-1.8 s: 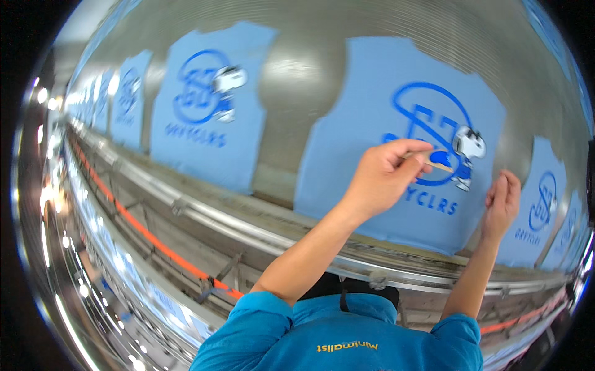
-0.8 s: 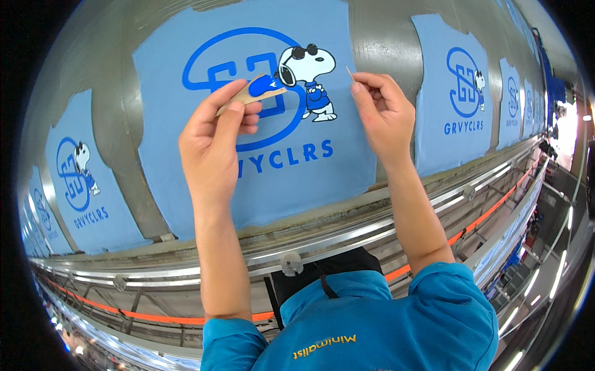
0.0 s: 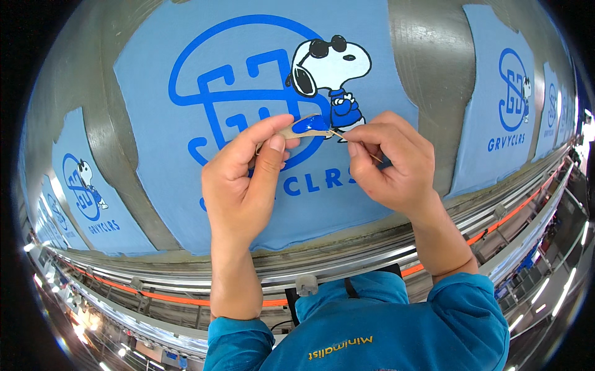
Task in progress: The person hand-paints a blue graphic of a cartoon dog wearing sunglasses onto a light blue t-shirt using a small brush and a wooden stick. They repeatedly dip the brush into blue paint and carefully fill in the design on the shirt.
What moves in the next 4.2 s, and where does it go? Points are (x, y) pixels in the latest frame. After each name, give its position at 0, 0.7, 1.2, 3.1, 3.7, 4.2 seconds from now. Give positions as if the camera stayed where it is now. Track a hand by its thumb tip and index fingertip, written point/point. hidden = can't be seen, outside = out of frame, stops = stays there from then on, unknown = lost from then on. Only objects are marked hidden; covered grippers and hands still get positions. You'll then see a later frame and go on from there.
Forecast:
cardboard scrap with blue paint: (303, 129) (305, 130) (274, 121) stops
thin wooden stick: (351, 143) (354, 141) (367, 116) (368, 117) (367, 119) hidden
left hand: (278, 137)/(284, 115) (280, 139)/(285, 117) (249, 135)/(251, 109) (253, 135)/(255, 111) unknown
right hand: (354, 145)/(352, 135) (358, 140)/(356, 133) (373, 118)/(369, 112) (373, 122)/(371, 116) (372, 124)/(372, 119) unknown

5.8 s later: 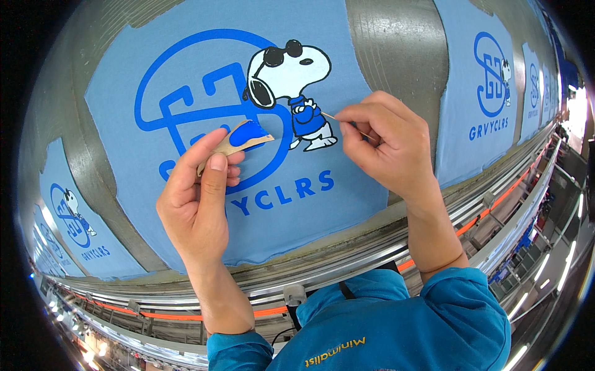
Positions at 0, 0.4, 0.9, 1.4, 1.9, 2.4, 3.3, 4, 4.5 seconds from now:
cardboard scrap with blue paint: hidden (240, 138) (239, 138) (179, 130) (208, 118) (130, 284) (118, 331) (67, 278) (50, 243)
thin wooden stick: (341, 122) (341, 121) (340, 109) (289, 216) hidden hidden hidden hidden hidden
right hand: (347, 126)/(343, 121) (347, 126)/(343, 121) (348, 124)/(348, 116) (300, 205)/(301, 201) (364, 150)/(353, 143) (223, 236)/(222, 224) (142, 174)/(156, 156) (71, 228)/(73, 223) (72, 231)/(75, 225)

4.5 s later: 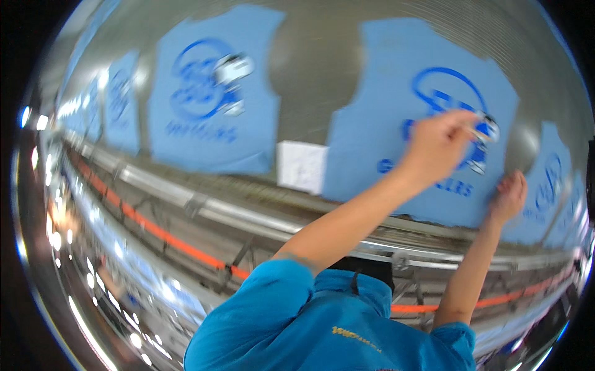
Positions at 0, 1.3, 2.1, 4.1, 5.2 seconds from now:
cardboard scrap with blue paint: (478, 131) (449, 146) (431, 132) hidden (431, 135)
thin wooden stick: hidden (464, 166) (483, 160) stops
left hand: (466, 130)/(471, 119) (440, 146)/(443, 134) (420, 130)/(421, 114) unknown
right hand: (518, 174)/(514, 170) (464, 171)/(469, 166) (486, 167)/(486, 162) stops

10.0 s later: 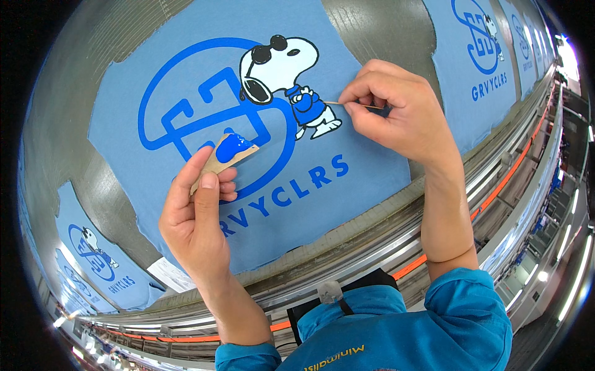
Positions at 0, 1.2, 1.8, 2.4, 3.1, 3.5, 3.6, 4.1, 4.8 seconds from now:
cardboard scrap with blue paint: (227, 153) (266, 157) (257, 156) stops
thin wooden stick: (345, 104) (312, 151) (340, 118) (347, 108) stops
left hand: (206, 173)/(204, 148) (248, 174)/(248, 150) (240, 172)/(239, 149) stops
right hand: (356, 108)/(350, 100) (324, 154)/(315, 145) (351, 123)/(346, 115) (357, 114)/(351, 106) stops

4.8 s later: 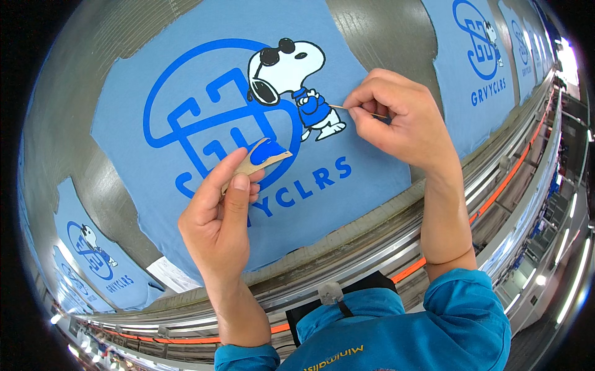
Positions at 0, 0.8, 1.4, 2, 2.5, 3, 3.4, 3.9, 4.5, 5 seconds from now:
cardboard scrap with blue paint: (260, 158) (261, 157) (221, 145) (182, 228) (79, 257) (86, 251) stops
thin wooden stick: (350, 109) (347, 106) (346, 68) (174, 188) (123, 247) (111, 245) (118, 243) stops
left hand: (242, 175)/(239, 149) (243, 175)/(243, 150) (200, 171)/(199, 141) (169, 239)/(168, 209) (82, 271)/(78, 256) (85, 262)/(82, 247) stops
right hand: (359, 117)/(355, 109) (359, 112)/(354, 106) (351, 85)/(347, 69) (351, 97)/(342, 83) (128, 254)/(125, 248) (116, 248)/(111, 247) (124, 247)/(118, 247) stops

